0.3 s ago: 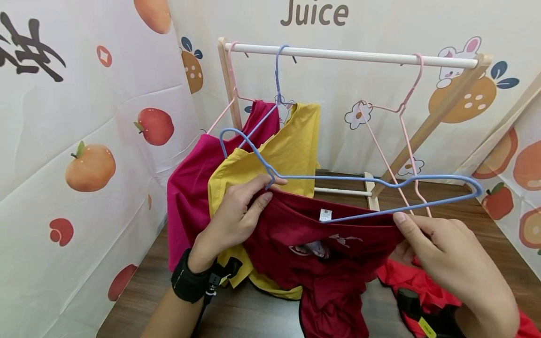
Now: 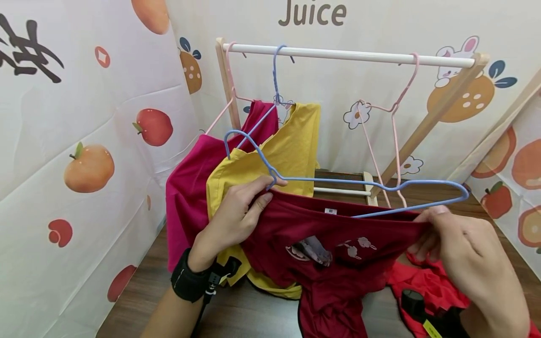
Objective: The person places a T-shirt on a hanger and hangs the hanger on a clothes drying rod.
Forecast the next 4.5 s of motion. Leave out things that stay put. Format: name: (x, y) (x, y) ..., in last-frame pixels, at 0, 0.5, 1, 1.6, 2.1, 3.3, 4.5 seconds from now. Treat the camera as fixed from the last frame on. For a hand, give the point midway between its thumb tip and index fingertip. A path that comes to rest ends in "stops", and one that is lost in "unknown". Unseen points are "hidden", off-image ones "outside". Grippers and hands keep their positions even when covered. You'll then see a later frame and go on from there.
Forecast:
blue hanger: (281, 178) (283, 182) (278, 185) (281, 186) (289, 195) (305, 211) (301, 208)
dark red printed T-shirt: (325, 258) (329, 258) (332, 258) (333, 261) (331, 262) (336, 266) (326, 276)
left hand: (279, 189) (281, 192) (279, 195) (278, 196) (285, 203) (297, 216) (294, 215)
right hand: (427, 223) (451, 216) (446, 221) (450, 218) (454, 218) (417, 227) (369, 239)

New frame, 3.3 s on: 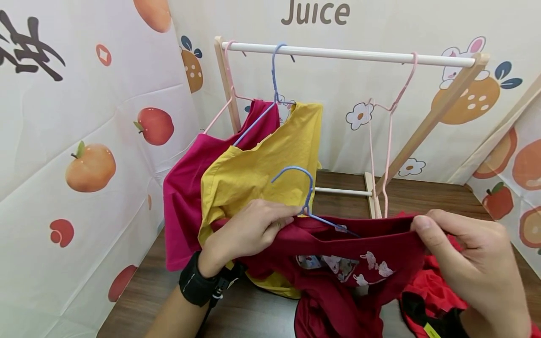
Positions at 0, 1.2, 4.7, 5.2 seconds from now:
blue hanger: (307, 212) (304, 209) hidden (352, 123)
dark red printed T-shirt: (338, 268) (327, 278) hidden (315, 247)
left hand: (299, 217) (296, 216) (282, 185) unknown
right hand: (421, 229) (372, 241) unknown

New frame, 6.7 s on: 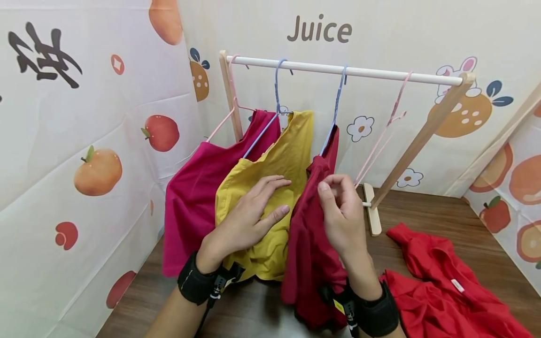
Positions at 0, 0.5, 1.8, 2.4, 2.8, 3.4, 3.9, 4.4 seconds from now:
dark red printed T-shirt: (311, 244) (314, 228) stops
pink hanger: (389, 128) (385, 131) (446, 132) (489, 160) (520, 168) (524, 166) stops
left hand: (291, 196) (287, 194) (284, 223) (375, 308) (417, 290) (442, 250) (448, 263) (458, 258)
right hand: (322, 187) (373, 188) (449, 220) (511, 274) outside (539, 294) (535, 292) (536, 290)

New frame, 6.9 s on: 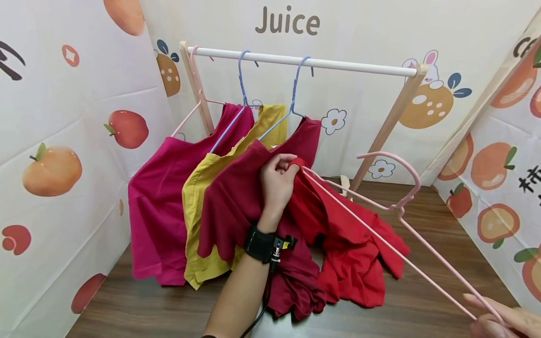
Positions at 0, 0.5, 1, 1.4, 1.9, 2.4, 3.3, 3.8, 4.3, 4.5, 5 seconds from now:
pink hanger: hidden hidden (392, 198) (389, 197) (387, 202) (386, 200) (379, 201) (374, 201) (369, 203) (366, 203) (361, 203)
bright red T-shirt: (347, 239) (345, 240) (349, 239) (354, 242) (353, 241) (351, 242) (351, 246) (348, 249) (348, 253) stops
left hand: (299, 161) (297, 160) (305, 161) (320, 168) (314, 165) (326, 177) (339, 189) (350, 195) (363, 203) (368, 210) (367, 211)

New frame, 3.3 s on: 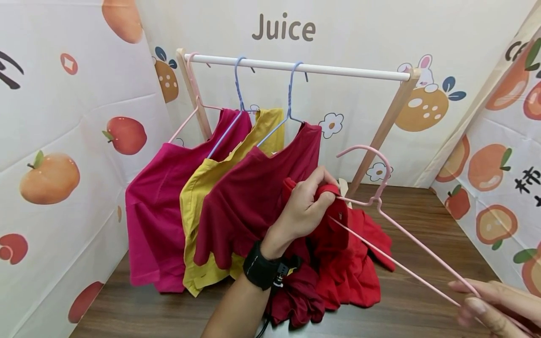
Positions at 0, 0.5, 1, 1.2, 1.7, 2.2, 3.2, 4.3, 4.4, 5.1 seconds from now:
pink hanger: (376, 203) (372, 203) (366, 205) (363, 206) (358, 206) (332, 187) (312, 171) (329, 186) (330, 186) (333, 190)
bright red T-shirt: (347, 249) (345, 252) (344, 257) (344, 256) (343, 258) (342, 255) (340, 240) (380, 250) (384, 250) (388, 252)
left hand: (336, 192) (346, 198) (360, 206) (364, 213) (364, 213) (337, 188) (318, 171) (335, 186) (335, 187) (337, 192)

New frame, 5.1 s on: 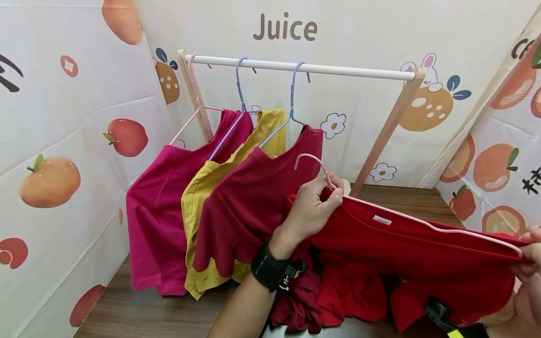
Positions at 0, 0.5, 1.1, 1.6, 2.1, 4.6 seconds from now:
pink hanger: (336, 192) (340, 192) (358, 203) (353, 201) (348, 197) hidden
bright red T-shirt: (393, 255) (395, 255) (389, 259) (376, 262) (384, 266) (404, 263)
left hand: (341, 194) (344, 195) (363, 206) (356, 206) (357, 201) (318, 182)

